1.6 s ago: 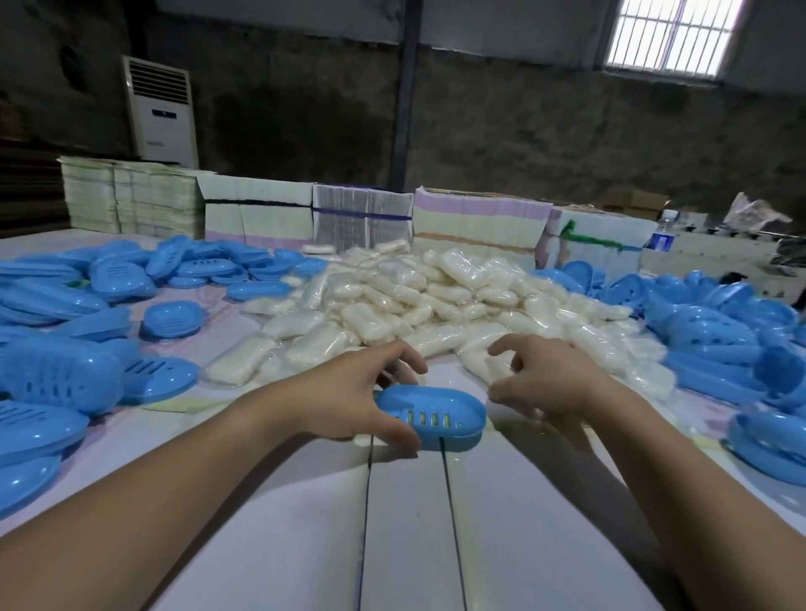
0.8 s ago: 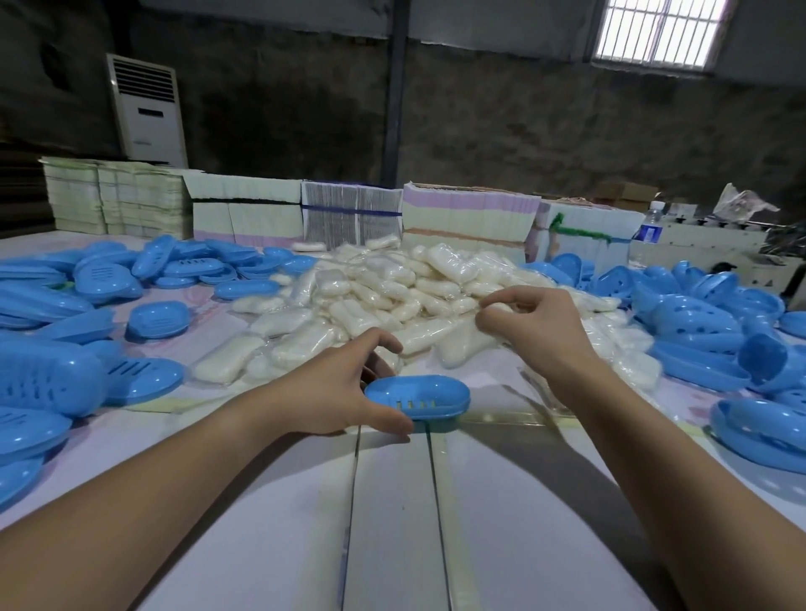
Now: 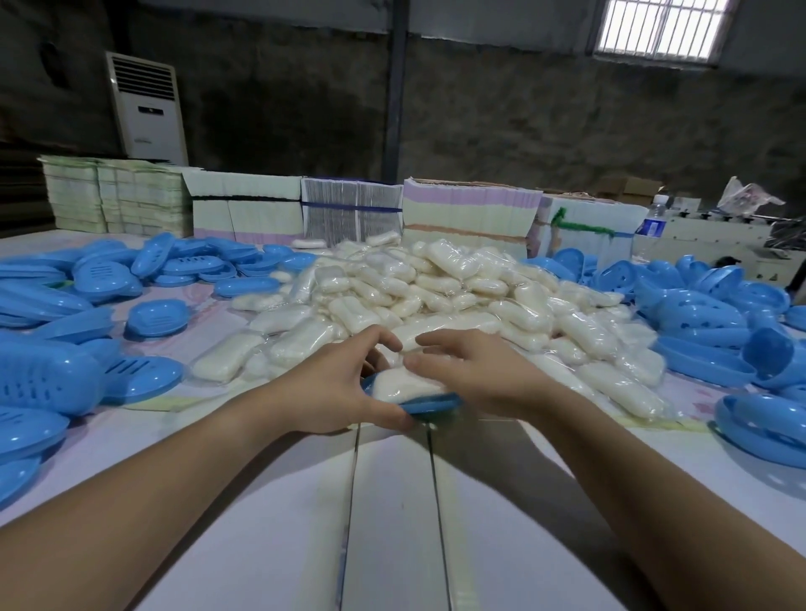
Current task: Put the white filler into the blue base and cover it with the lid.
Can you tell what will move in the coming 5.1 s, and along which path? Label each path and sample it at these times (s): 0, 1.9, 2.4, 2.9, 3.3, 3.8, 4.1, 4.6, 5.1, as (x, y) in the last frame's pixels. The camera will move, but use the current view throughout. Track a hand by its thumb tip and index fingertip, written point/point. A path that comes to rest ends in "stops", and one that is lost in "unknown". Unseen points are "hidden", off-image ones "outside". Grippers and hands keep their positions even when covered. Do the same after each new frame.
blue lid with heart holes: hidden hidden hidden hidden (433, 362) (430, 379) (423, 382) stops

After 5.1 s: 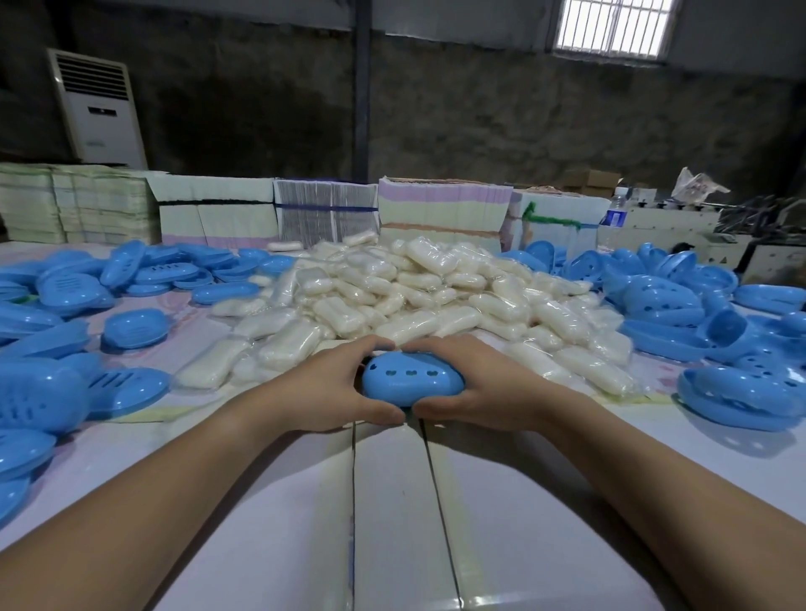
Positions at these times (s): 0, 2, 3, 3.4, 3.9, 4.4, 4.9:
blue lid with heart holes: (412, 378) outside hidden hidden hidden hidden hidden
blue slotted soap dish base: (136, 329) (136, 329) (136, 329) (192, 298) (260, 260) (390, 383) (371, 389)

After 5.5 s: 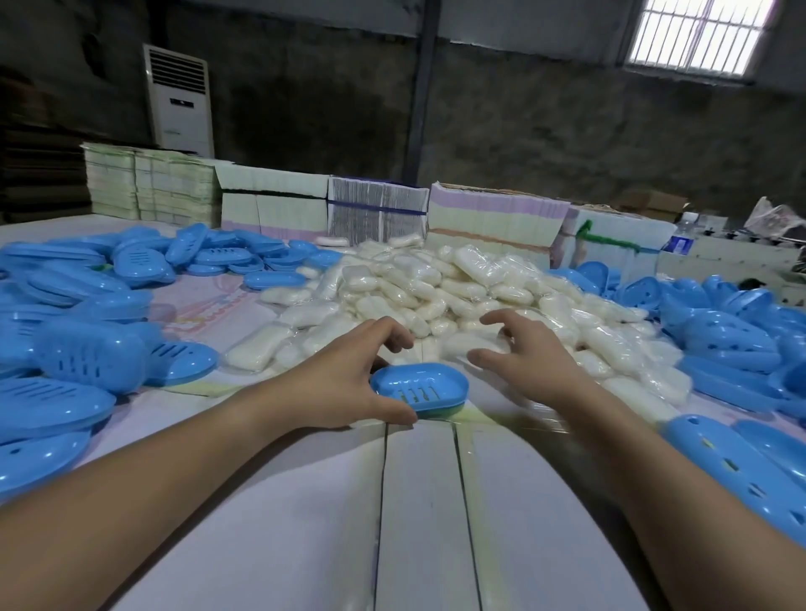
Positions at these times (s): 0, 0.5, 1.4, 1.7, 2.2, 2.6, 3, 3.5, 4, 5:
blue slotted soap dish base: (419, 388) (422, 395) (424, 393) (430, 397) (430, 397) (433, 397) (428, 393) (434, 391) (440, 392) (441, 398)
white wrapped soap bar: (476, 344) (412, 379) (415, 381) (425, 383) (429, 385) (433, 385) (427, 381) (431, 380) (434, 382) (425, 387)
blue lid with heart holes: (737, 465) (737, 465) (737, 465) (737, 465) (737, 465) (737, 465) (737, 465) (737, 465) (701, 456) (455, 357)
left hand: (420, 421)/(417, 349) (414, 418)/(413, 339) (414, 414)/(405, 349) (404, 392)/(391, 347) (409, 396)/(391, 363) (407, 395)/(389, 368) (417, 390)/(398, 364) (420, 407)/(407, 364) (417, 409)/(408, 371) (421, 419)/(419, 348)
right hand: (468, 353)/(477, 317) (428, 381)/(420, 336) (445, 388)/(430, 366) (460, 394)/(442, 366) (451, 403)/(440, 364) (469, 382)/(467, 374) (462, 379)/(460, 370) (608, 423)/(613, 376) (643, 449)/(641, 401) (443, 379)/(430, 323)

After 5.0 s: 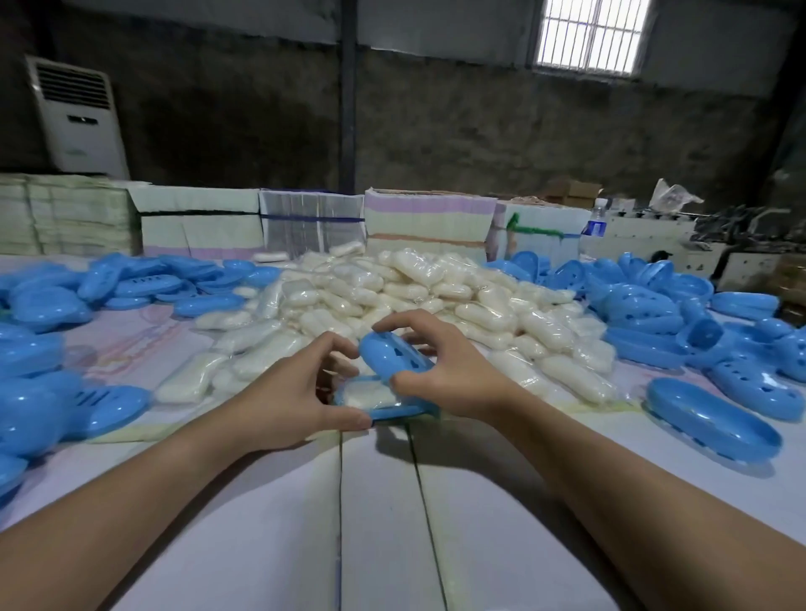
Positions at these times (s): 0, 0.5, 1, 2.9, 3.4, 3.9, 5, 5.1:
blue lid with heart holes: (398, 360) (371, 384) (377, 388) (393, 368) (580, 324) hidden hidden outside
left hand: (373, 426)/(364, 357) (371, 419)/(369, 352) (368, 411)/(363, 353) (366, 387)/(375, 342) (361, 391)/(374, 349) unknown
right hand: (391, 383)/(372, 330) (371, 400)/(352, 366) (387, 402)/(365, 357) (384, 391)/(372, 352) (532, 315)/(523, 299) unknown

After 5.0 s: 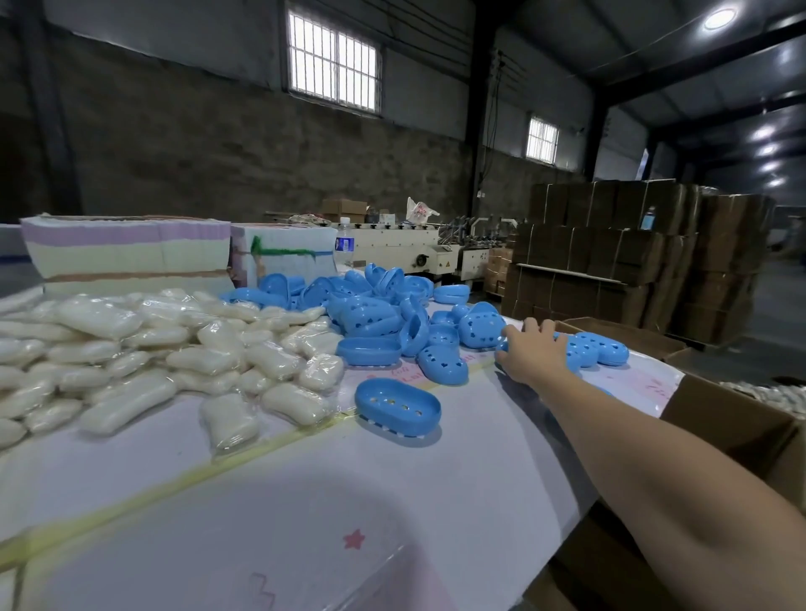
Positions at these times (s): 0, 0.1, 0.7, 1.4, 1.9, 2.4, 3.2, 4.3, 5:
white wrapped soap bar: (230, 422) (230, 422) (230, 422) (230, 422) (230, 422) (230, 422) (230, 422) (20, 480) (31, 503)

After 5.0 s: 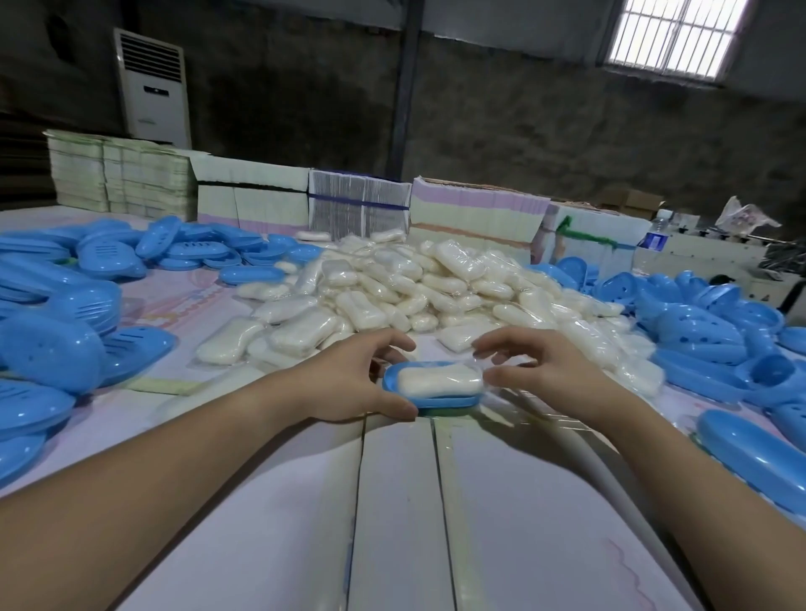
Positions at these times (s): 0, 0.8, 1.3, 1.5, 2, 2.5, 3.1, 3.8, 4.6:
blue lid with heart holes: (756, 457) (756, 457) (756, 457) (800, 465) (684, 373) (486, 333) (445, 371) (436, 373) (435, 357)
left hand: (415, 411)/(418, 345) (414, 408)/(420, 345) (413, 409)/(421, 352) (411, 417)/(421, 356) (417, 421)/(426, 351) (411, 411)/(412, 342) (417, 410)/(417, 341) (410, 400)/(411, 333) (423, 388)/(424, 346)
right hand: (485, 373)/(472, 348) (500, 346)/(493, 332) (691, 442)/(685, 385) (714, 450)/(700, 395) (607, 358)/(624, 304) (464, 331)/(497, 301) (443, 389)/(440, 342) (436, 379)/(434, 345) (444, 386)/(439, 344)

